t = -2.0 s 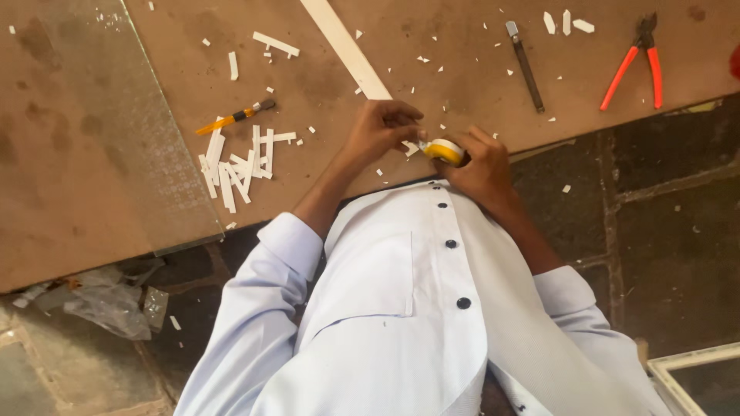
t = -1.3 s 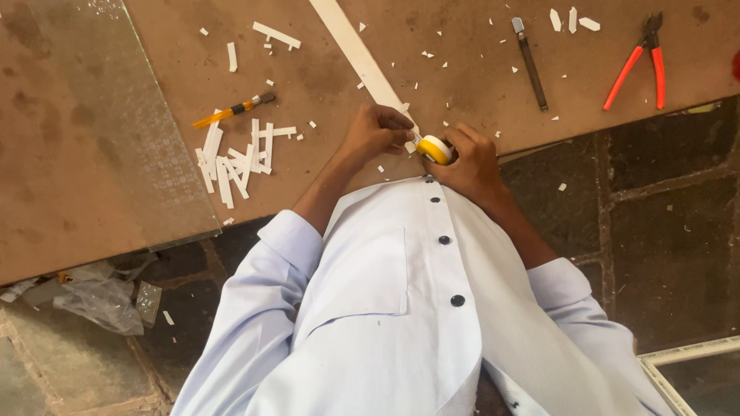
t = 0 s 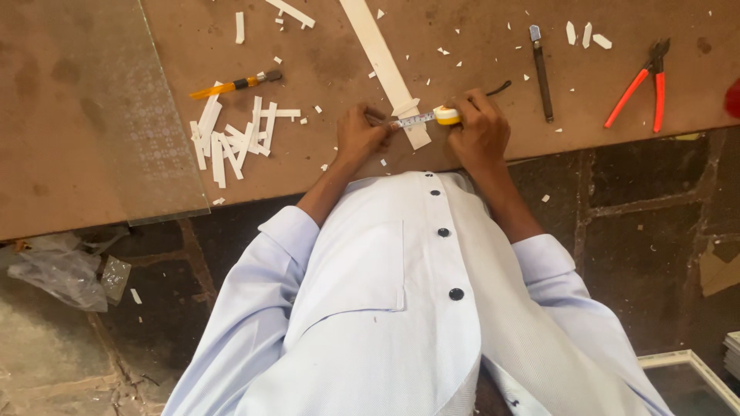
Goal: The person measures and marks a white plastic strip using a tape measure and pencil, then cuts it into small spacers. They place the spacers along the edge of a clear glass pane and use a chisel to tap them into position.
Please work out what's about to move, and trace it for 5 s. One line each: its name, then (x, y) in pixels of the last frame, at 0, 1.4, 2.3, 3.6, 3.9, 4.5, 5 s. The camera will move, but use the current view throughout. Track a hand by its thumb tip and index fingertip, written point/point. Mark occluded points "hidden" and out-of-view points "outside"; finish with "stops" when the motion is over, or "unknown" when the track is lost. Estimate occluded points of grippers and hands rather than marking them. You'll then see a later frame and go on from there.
yellow and white tape measure: (446, 114) (446, 115) (448, 115) (460, 100) (459, 101) (455, 108) (448, 147)
left hand: (396, 125)/(384, 119) (412, 127)/(392, 112) (414, 131)/(394, 116) (426, 118)/(415, 123) (423, 121)/(413, 125) (420, 118)/(407, 115) (412, 145)/(399, 136)
right hand: (455, 116)/(450, 102) (453, 112)/(448, 104) (447, 117)/(446, 108) (466, 107)/(459, 89) (465, 108)/(458, 90) (463, 115)/(456, 97) (441, 162)/(454, 138)

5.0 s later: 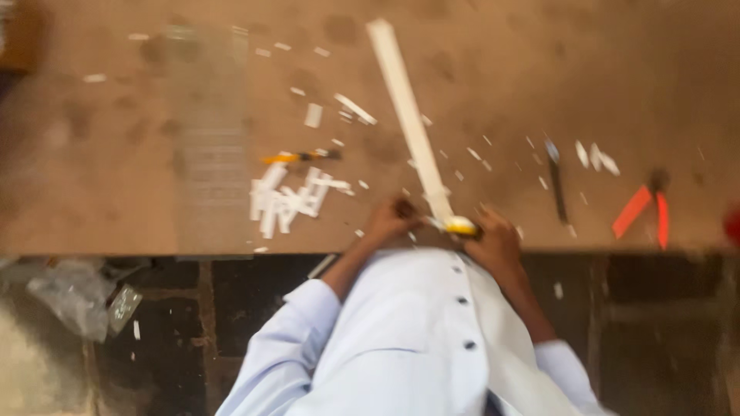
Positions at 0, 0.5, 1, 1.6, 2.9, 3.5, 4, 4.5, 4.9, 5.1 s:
yellow and white tape measure: (460, 226) (431, 231) (462, 223) (540, 287) (557, 291) (527, 313) (551, 299) (546, 307) stops
small pointed white plastic spacer: (582, 154) (582, 154) (582, 154) (582, 154) (435, 117) (400, 140) stops
left hand: (428, 219)/(416, 210) (411, 229)/(408, 215) (419, 196)/(422, 208) (499, 155)/(509, 141) (403, 113)/(393, 111) (387, 137)/(380, 133) stops
right hand: (454, 239)/(467, 219) (423, 244)/(433, 222) (449, 232)/(470, 212) (528, 285)/(538, 284) (548, 286)/(557, 288) (518, 310)/(527, 309) (541, 297)/(550, 298) (537, 304)/(544, 304) stops

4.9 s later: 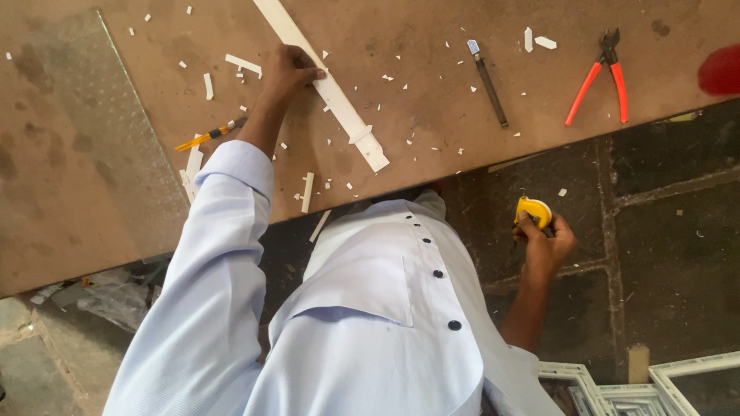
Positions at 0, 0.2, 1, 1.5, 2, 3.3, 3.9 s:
yellow and white tape measure: (533, 213) (535, 212) (532, 210) (530, 208) (449, 157) (402, 59) (382, 91)
left hand: (325, 72)/(314, 69) (325, 74)/(314, 69) (322, 75)/(313, 70) (317, 38)/(304, 51) (377, 137)/(375, 128) (344, 98)/(345, 100) (355, 111)/(355, 114)
right hand: (522, 212)/(532, 209) (523, 211)/(534, 210) (520, 210)/(531, 206) (518, 208)/(528, 205) (443, 168)/(449, 145) (404, 66)/(405, 52) (395, 91)/(373, 82)

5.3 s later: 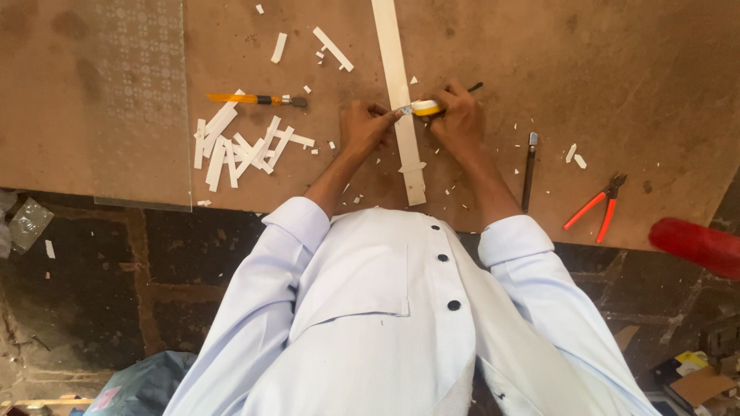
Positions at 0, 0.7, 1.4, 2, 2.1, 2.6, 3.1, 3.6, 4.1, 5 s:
left hand: (400, 112)/(393, 120) (398, 111)/(387, 122) (397, 112)/(387, 119) (402, 120)/(391, 105) (402, 122)/(394, 102) (406, 119)/(401, 105) (401, 117)/(393, 114) stops

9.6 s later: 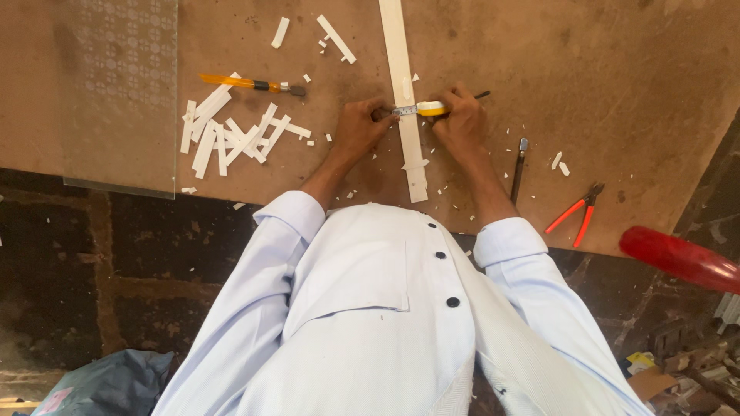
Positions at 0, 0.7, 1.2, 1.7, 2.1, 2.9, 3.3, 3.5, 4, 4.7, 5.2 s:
yellow and white tape measure: (431, 109) (431, 108) (432, 109) (432, 108) (433, 108) (452, 147) (456, 133) (456, 129) (442, 137) (429, 135) (399, 135)
left hand: (397, 117)/(390, 117) (398, 117)/(392, 113) (397, 118)/(390, 115) (398, 117)/(390, 115) (397, 116)/(392, 113) (356, 108)/(361, 109) (345, 98)/(351, 101) (338, 109)/(344, 113) (323, 126)/(330, 127) (334, 130)/(334, 140) (313, 166)/(314, 167)
right hand: (434, 109)/(431, 98) (434, 107)/(432, 95) (436, 109)/(433, 97) (432, 108)/(432, 98) (437, 110)/(433, 99) (442, 155)/(455, 141) (449, 141)/(475, 123) (449, 137)/(478, 117) (430, 150)/(440, 136) (422, 128)/(433, 114) (391, 133)/(399, 117)

